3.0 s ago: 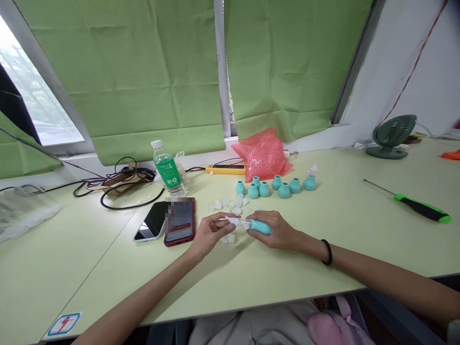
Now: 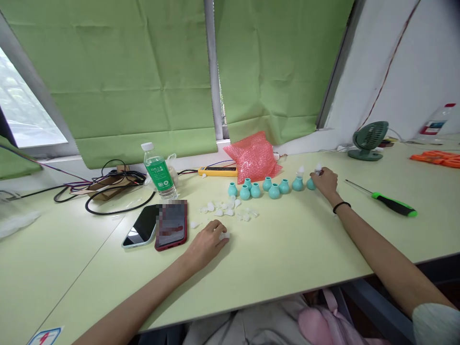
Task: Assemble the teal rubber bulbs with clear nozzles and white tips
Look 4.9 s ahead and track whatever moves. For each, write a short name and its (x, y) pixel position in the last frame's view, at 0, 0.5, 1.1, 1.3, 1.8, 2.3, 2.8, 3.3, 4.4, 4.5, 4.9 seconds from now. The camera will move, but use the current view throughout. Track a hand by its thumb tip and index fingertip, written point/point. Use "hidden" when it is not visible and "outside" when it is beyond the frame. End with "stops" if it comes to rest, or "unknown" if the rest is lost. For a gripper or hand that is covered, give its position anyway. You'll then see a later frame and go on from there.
clear plastic nozzle: (224, 236) (228, 234) (227, 234) (228, 234) (229, 230) (229, 231) (228, 229) (231, 228) (230, 231) stops
left hand: (227, 238)/(227, 234) (226, 238)/(230, 232) (226, 238)/(228, 232) (225, 238)/(229, 232) (227, 234)/(228, 226) (229, 235)/(229, 228) (229, 233)/(229, 227) (228, 232)/(226, 231) (235, 240)/(229, 234) stops
right hand: (313, 176)/(317, 174) (311, 167)/(329, 156) (246, 211)/(243, 201) (239, 225)/(232, 219) (237, 224)/(232, 223) (235, 232)/(230, 229) (236, 233)/(228, 230) (236, 237)/(227, 227) (237, 240)/(232, 231) (237, 241)/(232, 231) (259, 192)/(260, 180)

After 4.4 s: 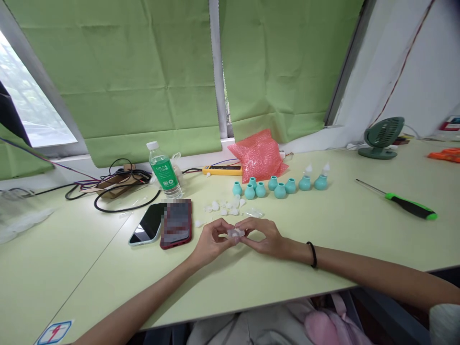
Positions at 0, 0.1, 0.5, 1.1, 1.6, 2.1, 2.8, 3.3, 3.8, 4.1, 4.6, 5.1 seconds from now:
teal rubber bulb: (280, 192) (280, 192) (280, 192) (280, 189) (263, 198) (252, 227) (250, 237) (250, 238) (251, 239) (237, 242) (223, 246) (225, 240)
clear plastic nozzle: (236, 233) (235, 234) (233, 235) (233, 228) (235, 228) (235, 228) (235, 239) (238, 243) (237, 236) (225, 226) (229, 229) (234, 230)
left hand: (240, 241)/(234, 234) (240, 241)/(233, 234) (239, 244)/(229, 236) (236, 234)/(238, 220) (236, 231)/(234, 224) (235, 230)/(240, 224) (239, 242)/(235, 252) (238, 248)/(242, 239) (241, 244)/(241, 233) (233, 228)/(234, 225) (233, 227)/(237, 236) (239, 235)/(237, 231)
right hand: (242, 240)/(237, 231) (242, 242)/(237, 232) (265, 192)/(266, 179) (277, 194)/(282, 188) (261, 205)/(258, 193) (255, 235)/(245, 224) (252, 236)/(247, 236) (251, 247)/(246, 244) (247, 257)/(243, 249) (244, 234)/(237, 220) (245, 220)/(238, 212) (246, 209)/(240, 203)

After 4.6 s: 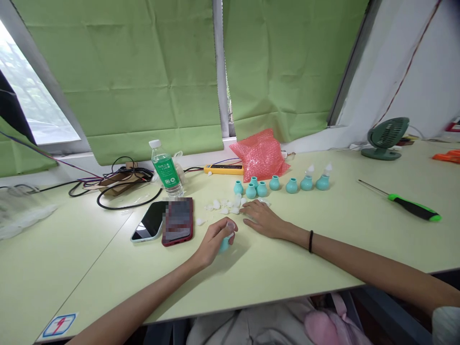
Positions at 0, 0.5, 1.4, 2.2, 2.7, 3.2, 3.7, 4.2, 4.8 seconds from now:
teal rubber bulb: (224, 244) (226, 238) (223, 238) (222, 236) (223, 237) (221, 248) (224, 239) (225, 244) (274, 163)
clear plastic nozzle: (230, 227) (235, 229) (233, 228) (232, 229) (234, 230) (235, 234) (236, 233) (237, 235) (284, 153)
white silicone tip: hidden hidden (243, 222) (240, 224) (241, 225) (243, 227) (244, 229) (245, 228) (289, 146)
left hand: (234, 225)/(238, 234) (240, 234)/(239, 230) (236, 227)/(239, 232) (236, 231)/(237, 227) (238, 231)/(239, 233) (237, 228)/(239, 241) (241, 236)/(242, 243) (240, 245)/(240, 236) (235, 238)/(236, 211)
right hand: (246, 219)/(240, 211) (247, 208)/(241, 202) (247, 220)/(245, 216) (246, 223)/(247, 222) (247, 225)/(249, 224) (249, 231)/(250, 226) (249, 236)/(256, 230) (246, 237)/(244, 231) (285, 148)/(285, 147)

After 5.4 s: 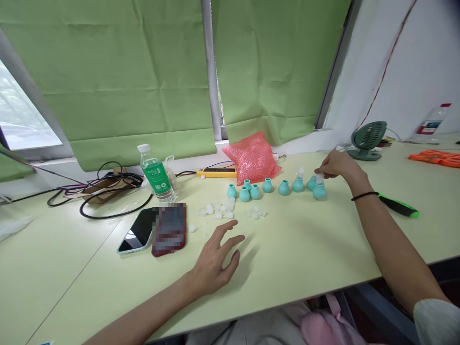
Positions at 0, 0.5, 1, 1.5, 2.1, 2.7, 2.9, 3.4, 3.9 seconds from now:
teal rubber bulb: (299, 184) (315, 192) stops
clear plastic nozzle: (305, 174) (318, 182) stops
white silicone tip: (308, 168) (320, 176) stops
left hand: (235, 254)/(247, 240) (236, 253)/(245, 242) (229, 249)/(235, 239) (217, 225)/(219, 221) (223, 227)/(222, 225) (224, 231)/(222, 229) (225, 233)/(224, 230) (226, 236)/(231, 234) (227, 249)/(233, 243)

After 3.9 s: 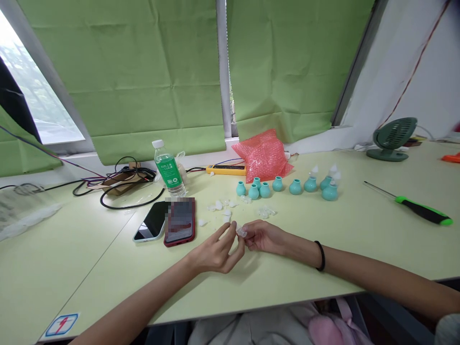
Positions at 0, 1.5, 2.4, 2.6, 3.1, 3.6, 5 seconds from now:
teal rubber bulb: (265, 191) (265, 191) (265, 191) (265, 191) (266, 190) (272, 184) (255, 241)
clear plastic nozzle: (241, 232) (243, 227) (239, 230) (236, 229) (234, 229) (234, 223) (243, 244)
left hand: (236, 244)/(242, 239) (235, 233)/(241, 219) (241, 235)/(242, 229) (241, 235)/(238, 228) (239, 229)/(242, 228) (237, 226)/(239, 220) (243, 252)/(250, 245)
right hand: (244, 230)/(243, 233) (246, 230)/(241, 230) (244, 227)/(238, 229) (257, 195)/(256, 180) (266, 194)/(263, 182) (267, 188)/(269, 180) (255, 252)/(256, 253)

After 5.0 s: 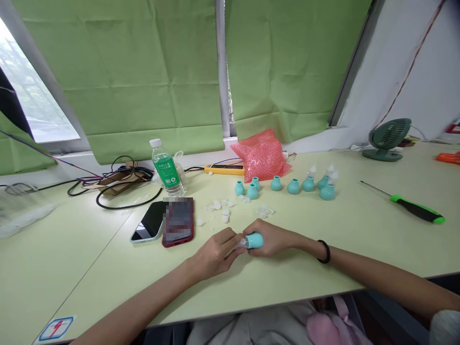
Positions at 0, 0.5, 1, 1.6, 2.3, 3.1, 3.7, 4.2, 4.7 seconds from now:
teal rubber bulb: (254, 241) (219, 241) (221, 250) (226, 238) (232, 247) (307, 192) stops
clear plastic nozzle: (242, 243) (224, 221) (229, 228) (237, 232) (240, 240) (309, 180) (317, 179) (316, 180) (315, 182)
white silicone tip: hidden hidden hidden (245, 229) (246, 236) (310, 175) (319, 174) stops
left hand: (242, 252)/(249, 244) (229, 217)/(231, 221) (234, 230)/(233, 228) (241, 237)/(243, 230) (242, 246)/(246, 234) (240, 241)/(248, 225) (238, 242)/(250, 231) (237, 242)/(245, 232) (230, 230)/(233, 221)
right hand: (254, 252)/(255, 253) (254, 211)/(251, 201) (233, 207)/(233, 202) (251, 234)/(249, 231) (253, 246)/(253, 242) (307, 173)/(311, 176) (315, 170)/(321, 174) (291, 164)/(290, 163) (237, 210)/(237, 214)

